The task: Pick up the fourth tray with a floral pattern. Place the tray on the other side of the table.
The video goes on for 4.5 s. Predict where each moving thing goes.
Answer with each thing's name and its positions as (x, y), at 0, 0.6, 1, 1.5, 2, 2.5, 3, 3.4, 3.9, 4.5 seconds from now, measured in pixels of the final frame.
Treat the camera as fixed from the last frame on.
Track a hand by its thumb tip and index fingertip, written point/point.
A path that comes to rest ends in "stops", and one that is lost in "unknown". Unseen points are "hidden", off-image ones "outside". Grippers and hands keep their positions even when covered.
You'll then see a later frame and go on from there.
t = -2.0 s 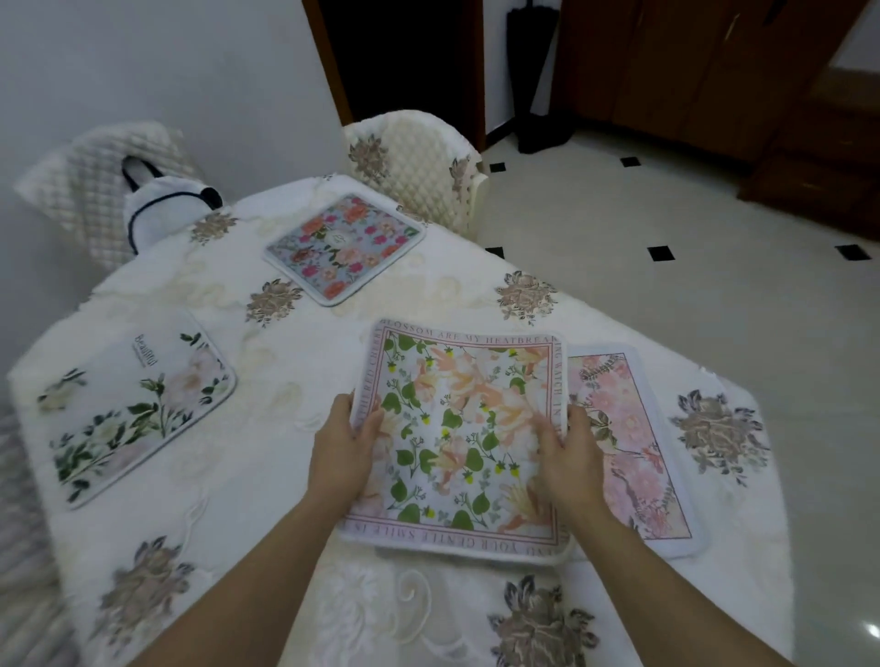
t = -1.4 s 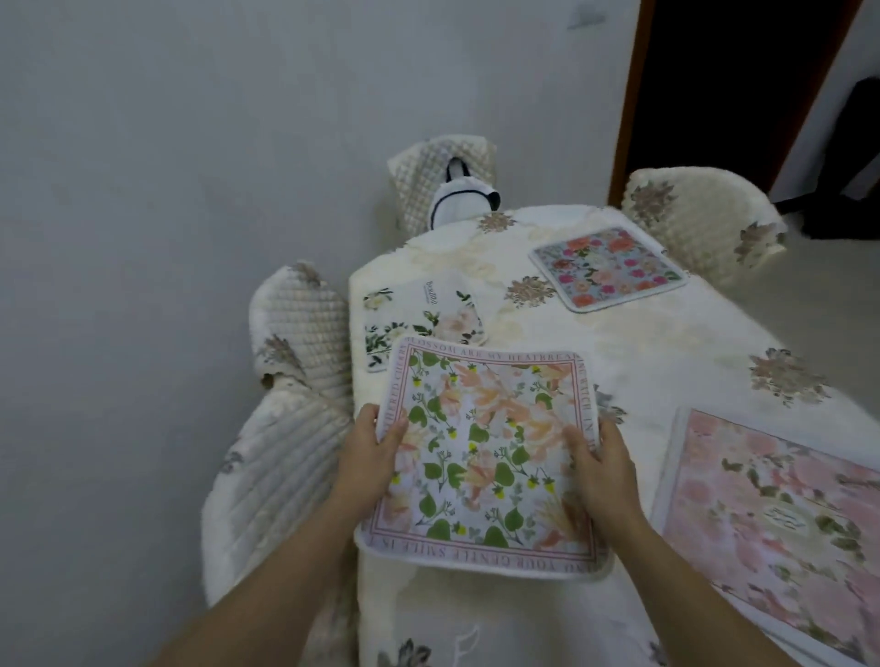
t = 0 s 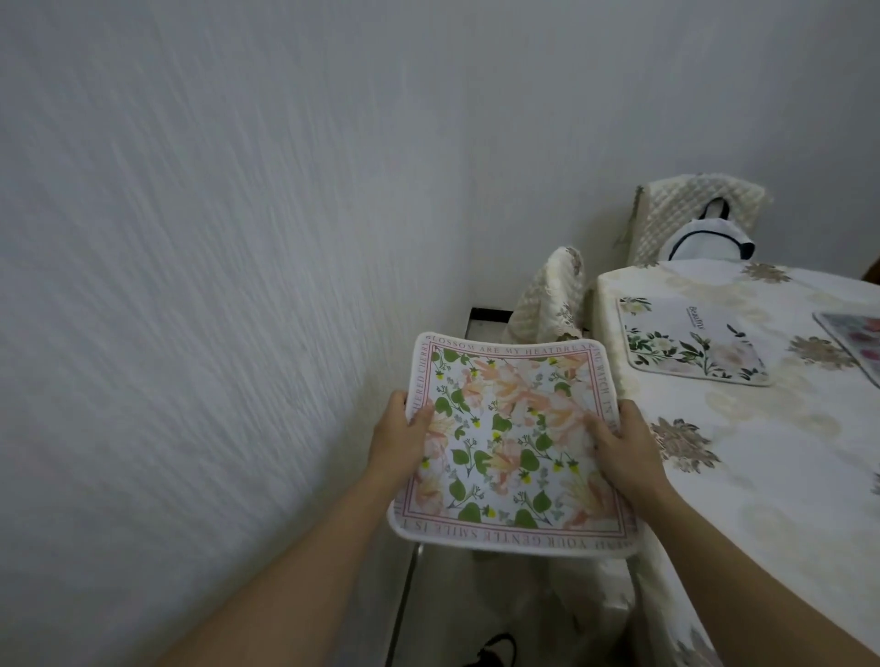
square tray with green leaves, peach lilies and a lettered border: (512, 440) (618, 338) (746, 400) (777, 477) (764, 496) stops
left hand: (430, 402)/(428, 407) (568, 292)/(565, 296) (710, 337)/(708, 340) (769, 412)/(755, 417) (762, 433)/(743, 433) (765, 479)/(808, 482) (752, 474)/(789, 460) (789, 472)/(831, 460) (817, 497)/(874, 497) (842, 595)/outside
right hand: (590, 409)/(595, 407) (691, 348)/(691, 357) (835, 451)/(838, 459) (853, 557)/(866, 578) (818, 582)/(828, 601) (779, 502)/(825, 521) (776, 515)/(849, 559) (812, 519)/(878, 562) (848, 557)/outside outside

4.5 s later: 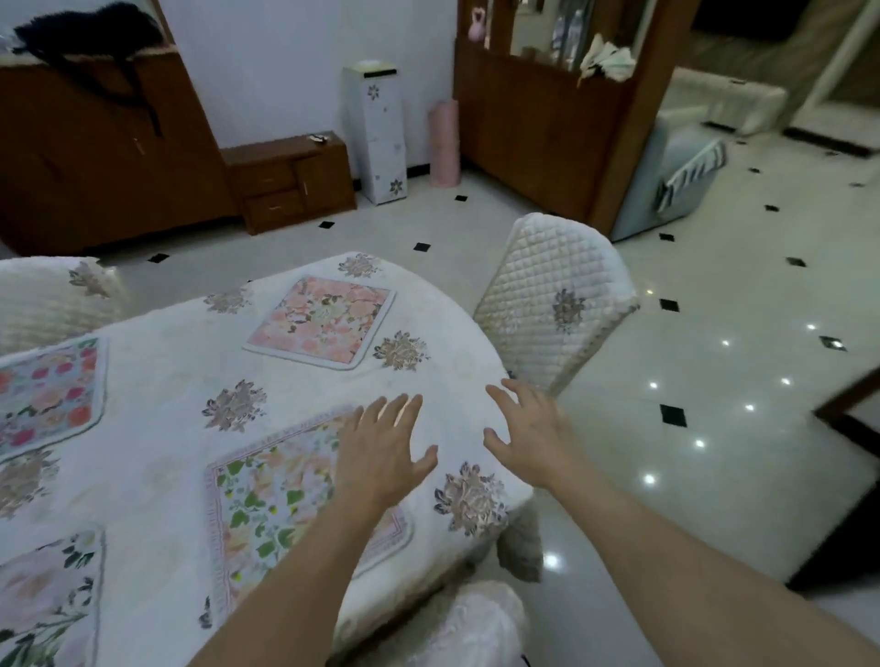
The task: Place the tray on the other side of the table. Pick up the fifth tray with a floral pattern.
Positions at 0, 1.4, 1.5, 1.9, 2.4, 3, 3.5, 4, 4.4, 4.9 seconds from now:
left hand: (436, 445)/(416, 395) (747, 306)/(728, 278) (744, 297)/(725, 272) (726, 243)/(710, 227) (693, 194)/(681, 180) (641, 158)/(622, 152) (567, 149)/(544, 148) (476, 148)/(455, 147) (428, 153)/(408, 158) (346, 146)/(326, 153)
right hand: (487, 431)/(492, 391) (780, 321)/(784, 299) (778, 311)/(781, 290) (755, 248)/(758, 232) (711, 203)/(711, 192) (653, 155)/(647, 146) (570, 147)/(559, 139) (482, 147)/(470, 141) (430, 152)/(417, 148) (347, 147)/(331, 145)

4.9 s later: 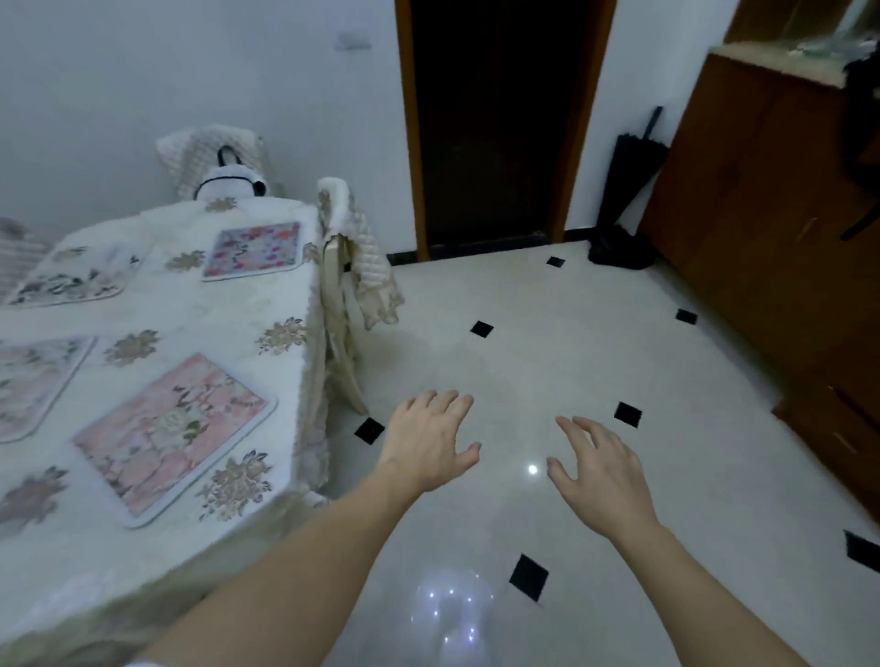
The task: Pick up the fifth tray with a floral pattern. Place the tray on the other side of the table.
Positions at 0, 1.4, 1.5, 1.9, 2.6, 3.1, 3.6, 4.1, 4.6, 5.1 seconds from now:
square pink floral tray with an oval emblem: (172, 430) (172, 430) (172, 430) (164, 422) (175, 400) (205, 366) (218, 354) (220, 359) stops
left hand: (479, 445)/(464, 403) (165, 415)/(134, 426) (152, 430)/(118, 442) (143, 451)/(76, 481) (125, 440)/(113, 456) (178, 405)/(172, 420) (196, 388)/(192, 408) (200, 392)/(186, 417) (222, 361)/(191, 373) (224, 364)/(186, 382)
right hand: (553, 461)/(564, 423) (224, 357)/(218, 346) (220, 366)/(214, 356) (215, 385)/(226, 368) (205, 354)/(208, 352) (212, 327)/(214, 325) (221, 316)/(222, 316) (227, 320)/(225, 316) (221, 357)/(195, 357) (227, 354)/(204, 352)

